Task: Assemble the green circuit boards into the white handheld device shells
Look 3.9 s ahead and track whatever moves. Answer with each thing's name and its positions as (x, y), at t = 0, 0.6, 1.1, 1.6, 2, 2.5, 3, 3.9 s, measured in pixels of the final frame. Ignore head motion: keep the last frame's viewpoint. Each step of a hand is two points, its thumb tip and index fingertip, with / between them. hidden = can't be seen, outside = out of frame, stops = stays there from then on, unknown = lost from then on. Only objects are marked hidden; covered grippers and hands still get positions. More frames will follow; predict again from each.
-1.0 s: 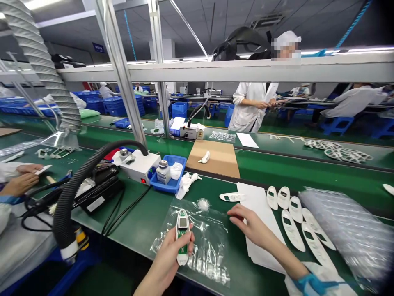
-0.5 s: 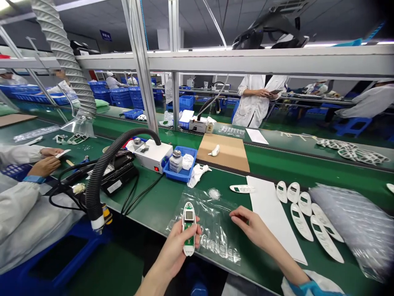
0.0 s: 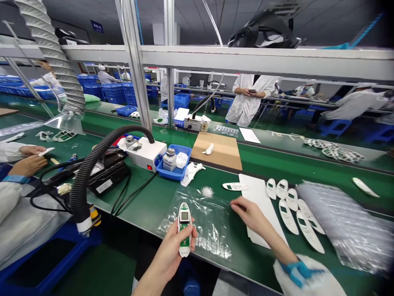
white device shell with green circuit board: (184, 229) (175, 241) (161, 249) (168, 254) (171, 255) (155, 263) (74, 273) (76, 291)
white device front cover: (235, 187) (206, 227) (177, 245) (184, 253) (187, 253) (171, 256) (84, 259) (101, 276)
small clear plastic display window: hidden hidden (195, 228) (185, 235) (188, 236) hidden hidden hidden
left hand: (194, 224)/(195, 221) (190, 238)/(188, 238) (175, 245)/(173, 251) (180, 253)/(180, 255) (184, 254)/(182, 257) (171, 257)/(168, 263) (61, 259)/(85, 255) (69, 273)/(95, 270)
right hand: (233, 203)/(229, 205) (207, 210)/(203, 198) (195, 225)/(196, 231) (191, 229)/(193, 239) (191, 232)/(194, 239) (168, 247)/(173, 244) (88, 239)/(87, 256) (106, 254)/(97, 270)

